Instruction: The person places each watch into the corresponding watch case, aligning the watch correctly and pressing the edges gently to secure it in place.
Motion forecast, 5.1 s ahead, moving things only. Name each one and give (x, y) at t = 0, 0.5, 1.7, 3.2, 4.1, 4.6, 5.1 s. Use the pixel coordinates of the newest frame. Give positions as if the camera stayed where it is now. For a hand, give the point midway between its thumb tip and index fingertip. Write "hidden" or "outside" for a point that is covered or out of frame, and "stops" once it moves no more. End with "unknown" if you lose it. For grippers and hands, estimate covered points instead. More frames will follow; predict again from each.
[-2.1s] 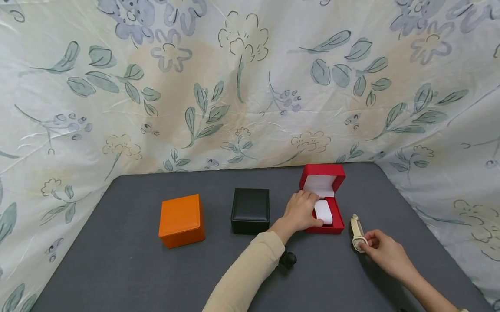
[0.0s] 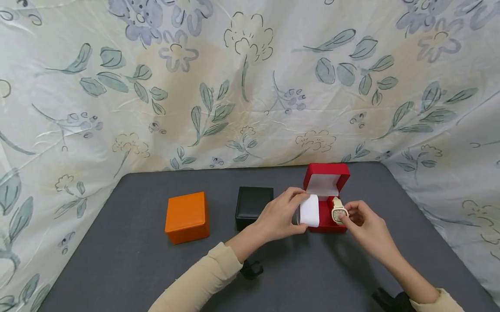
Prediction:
cream wristwatch: (339, 213) (315, 205) (267, 207) (261, 210) (264, 213) (266, 217) (268, 220)
white watch cushion: (309, 211) (291, 212) (258, 214) (253, 210) (256, 213) (259, 217) (263, 219)
left hand: (311, 212) (292, 214) (260, 213) (254, 211) (257, 214) (260, 218) (264, 219)
right hand: (344, 215) (319, 205) (271, 207) (266, 216) (268, 215) (269, 218) (267, 218)

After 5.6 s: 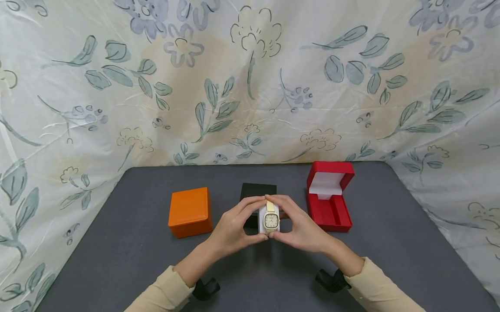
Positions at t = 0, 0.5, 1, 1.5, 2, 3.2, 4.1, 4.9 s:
cream wristwatch: (271, 220) (273, 220) (273, 221) (272, 217) (280, 218) (318, 205) (335, 201) (335, 203)
white watch cushion: (269, 220) (271, 220) (271, 220) (271, 217) (278, 218) (315, 206) (332, 204) (332, 206)
left hand: (268, 221) (271, 222) (270, 222) (270, 219) (277, 221) (312, 207) (330, 203) (330, 206)
right hand: (270, 217) (273, 218) (271, 218) (278, 219) (285, 221) (323, 209) (338, 203) (337, 207)

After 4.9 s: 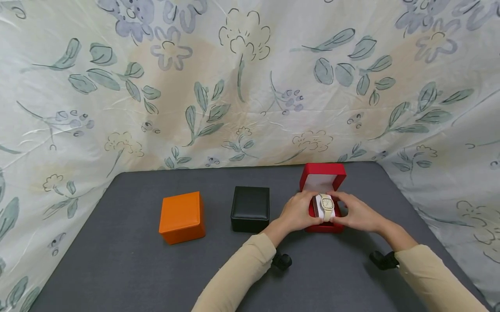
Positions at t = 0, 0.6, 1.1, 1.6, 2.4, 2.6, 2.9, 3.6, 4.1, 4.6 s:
left hand: (323, 208) (321, 209) (321, 209) (320, 210) (319, 210) (319, 209) (319, 209) (320, 206) (320, 190) (313, 167)
right hand: (330, 208) (329, 209) (329, 210) (329, 210) (328, 211) (328, 211) (328, 211) (333, 205) (347, 185) (346, 170)

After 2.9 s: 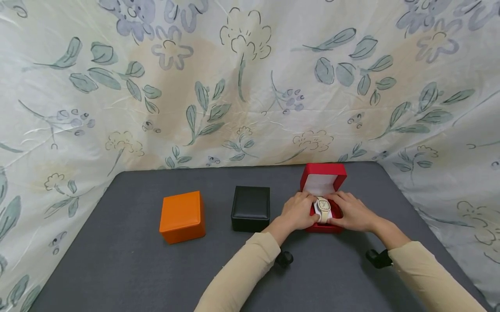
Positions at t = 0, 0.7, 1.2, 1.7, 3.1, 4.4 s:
left hand: (320, 209) (320, 206) (320, 189) (314, 167) (315, 172) (320, 193)
right hand: (328, 211) (333, 204) (348, 185) (347, 170) (340, 176) (345, 199)

